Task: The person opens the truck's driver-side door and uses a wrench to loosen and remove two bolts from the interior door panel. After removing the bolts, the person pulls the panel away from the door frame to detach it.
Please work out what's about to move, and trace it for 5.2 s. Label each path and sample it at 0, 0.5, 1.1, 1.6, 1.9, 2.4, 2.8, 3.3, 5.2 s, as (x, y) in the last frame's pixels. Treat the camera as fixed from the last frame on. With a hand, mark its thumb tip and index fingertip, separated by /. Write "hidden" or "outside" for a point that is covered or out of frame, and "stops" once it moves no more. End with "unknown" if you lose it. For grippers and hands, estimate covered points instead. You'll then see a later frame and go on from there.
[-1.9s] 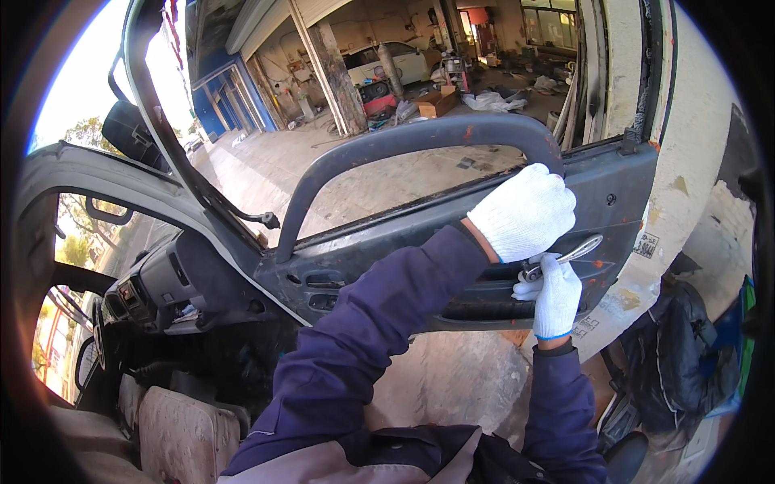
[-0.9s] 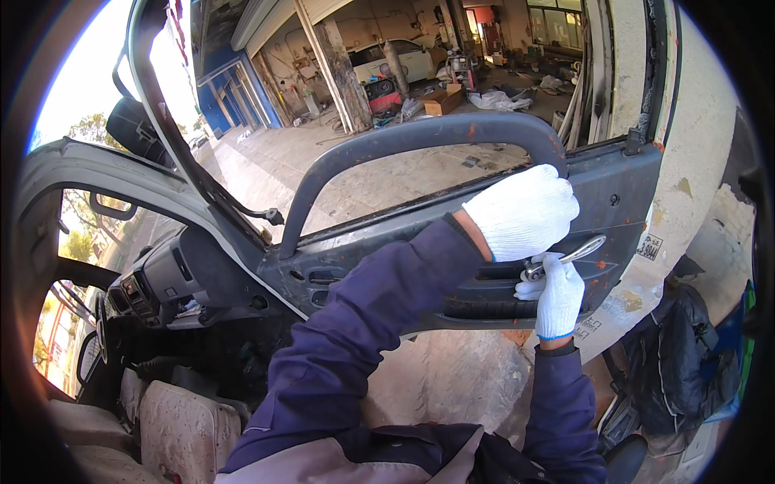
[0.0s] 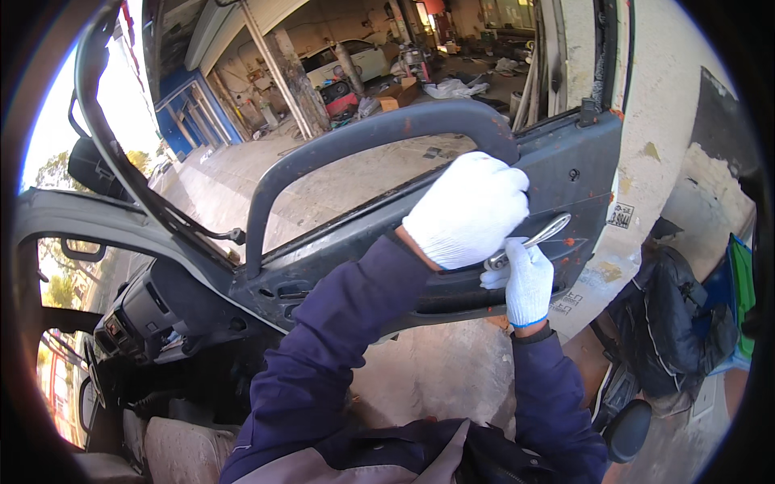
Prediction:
chrome ratchet wrench: (530, 242) (575, 243) (574, 231) (579, 231) (565, 203) (574, 208) (482, 216) (548, 194) (559, 207)
small metal bolt: hidden (420, 182) (421, 184) (435, 194) (440, 198) (438, 200) (433, 220) hidden (496, 199)
left hand: (506, 210)/(503, 206) (414, 183)/(403, 176) (413, 186)/(408, 179) (428, 194)/(419, 183) (433, 195)/(425, 185) (424, 193)/(423, 186) (426, 214)/(432, 203) (476, 204)/(492, 181) (478, 201)/(489, 185)
right hand: (513, 240)/(497, 246) (554, 237)/(539, 234) (558, 225)/(539, 225) (552, 217)/(539, 222) (533, 198)/(528, 207) (531, 206)/(532, 207) (504, 218)/(513, 211) (510, 202)/(514, 206) (511, 211)/(502, 224)

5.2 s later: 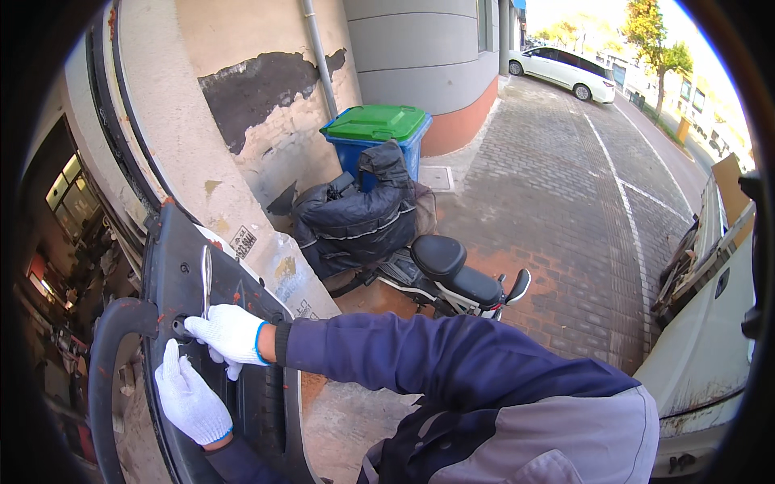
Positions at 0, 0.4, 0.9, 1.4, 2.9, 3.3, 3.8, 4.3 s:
chrome ratchet wrench: (206, 294) (194, 301) (197, 296) (207, 291) (208, 292) (191, 305) (200, 291) (203, 291)
right hand: (195, 337)/(206, 350) (193, 336)/(204, 343) (191, 338)/(208, 340) (194, 334)/(210, 350) (196, 320)/(207, 348) (200, 344)/(205, 335) (203, 346)/(207, 341) (195, 338)/(211, 341)

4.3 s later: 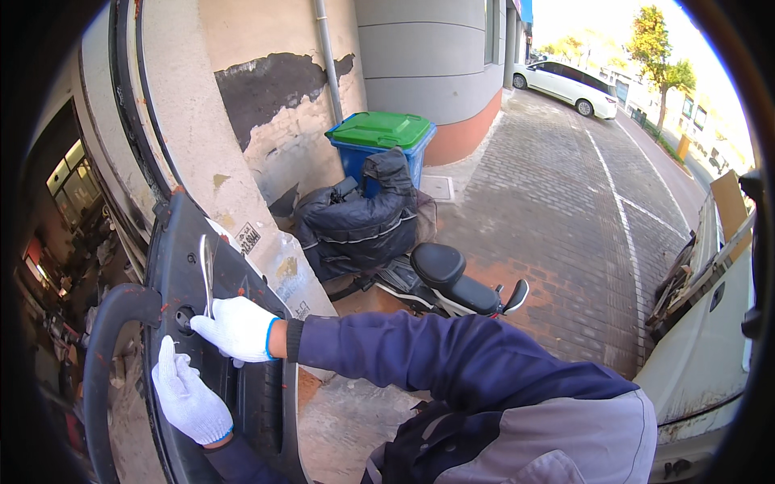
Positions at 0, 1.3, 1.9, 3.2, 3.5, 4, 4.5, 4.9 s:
chrome ratchet wrench: (208, 283) (202, 286) (207, 345) (189, 355) (187, 305) (191, 359) stops
right hand: (197, 331)/(213, 335) (200, 326)/(214, 329) (202, 335)/(203, 321) (203, 338)/(205, 325) (201, 332)/(206, 324) (199, 335)/(197, 320) stops

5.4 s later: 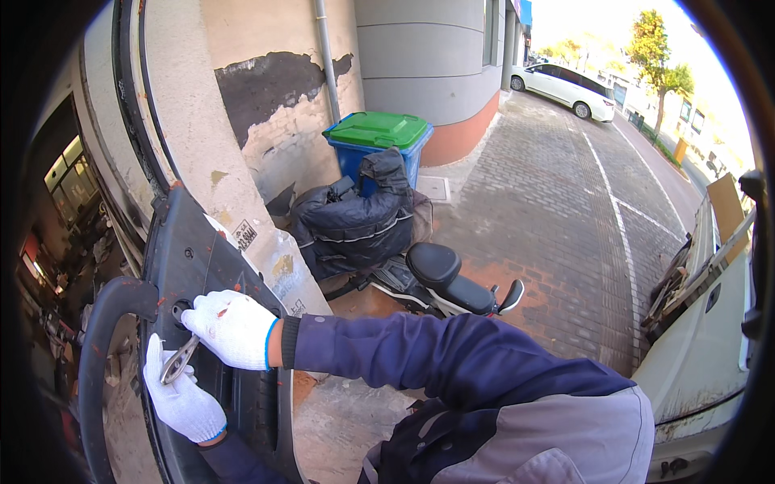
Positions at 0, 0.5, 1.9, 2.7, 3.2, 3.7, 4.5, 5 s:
chrome ratchet wrench: (186, 352) (185, 340) (220, 338) (235, 290) (229, 296) (231, 280) stops
left hand: (164, 360)/(149, 336) (161, 363)/(147, 337) (167, 359)/(155, 334) (194, 334)/(185, 331) (194, 333)/(187, 332) (186, 329)/(186, 335) (192, 325)/(185, 327) (187, 325)/(181, 330)
right hand: (199, 334)/(196, 318) (195, 330)/(193, 319) (215, 323)/(198, 315) (226, 325)/(220, 333) (223, 327)/(221, 338) (221, 309)/(218, 320) stops

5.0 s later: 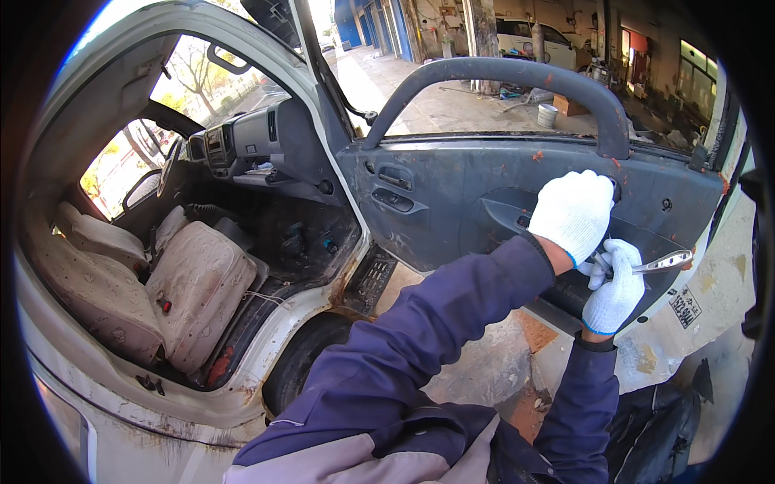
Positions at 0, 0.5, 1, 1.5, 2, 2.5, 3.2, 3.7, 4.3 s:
left hand: (604, 203)/(599, 195) (602, 202)/(600, 199) (603, 202)/(599, 198) (606, 205)/(601, 198) (609, 203)/(604, 199) (521, 235)/(522, 236) (301, 272)/(304, 273) (307, 265)/(310, 269) (333, 276)/(337, 278)
right hand: (621, 250)/(610, 242) (622, 250)/(610, 242) (621, 250)/(609, 242) (622, 249)/(609, 241) (626, 248)/(612, 240) (632, 253)/(619, 242) (662, 283)/(670, 261) (697, 292)/(700, 289) (699, 300)/(714, 298)

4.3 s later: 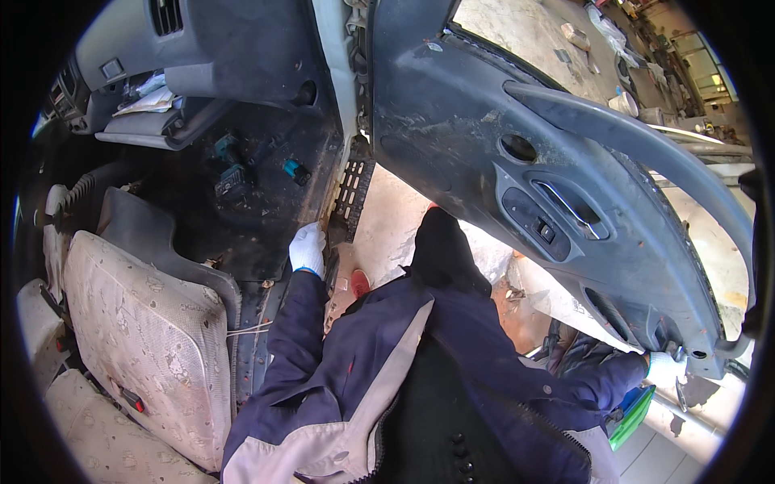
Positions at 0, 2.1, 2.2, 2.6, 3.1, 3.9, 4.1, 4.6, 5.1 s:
chrome ratchet wrench: hidden (457, 133) (460, 132) (480, 138) (487, 155) (475, 173) (478, 171) (488, 160) (418, 152)
left hand: (315, 223)/(319, 222) (487, 157)/(494, 152) (490, 156)/(497, 152) (499, 169)/(495, 154) (467, 160)/(500, 105) (475, 184)/(474, 179) (475, 181)/(460, 161) (507, 164)/(488, 166) (503, 164)/(483, 156)
right hand: (680, 354)/(686, 359) (509, 171)/(477, 139) (511, 171)/(477, 136) (513, 171)/(490, 149) (499, 160)/(486, 157) (504, 185)/(484, 160) (522, 194)/(487, 164) (690, 278)/(706, 267) (695, 239)/(700, 227)

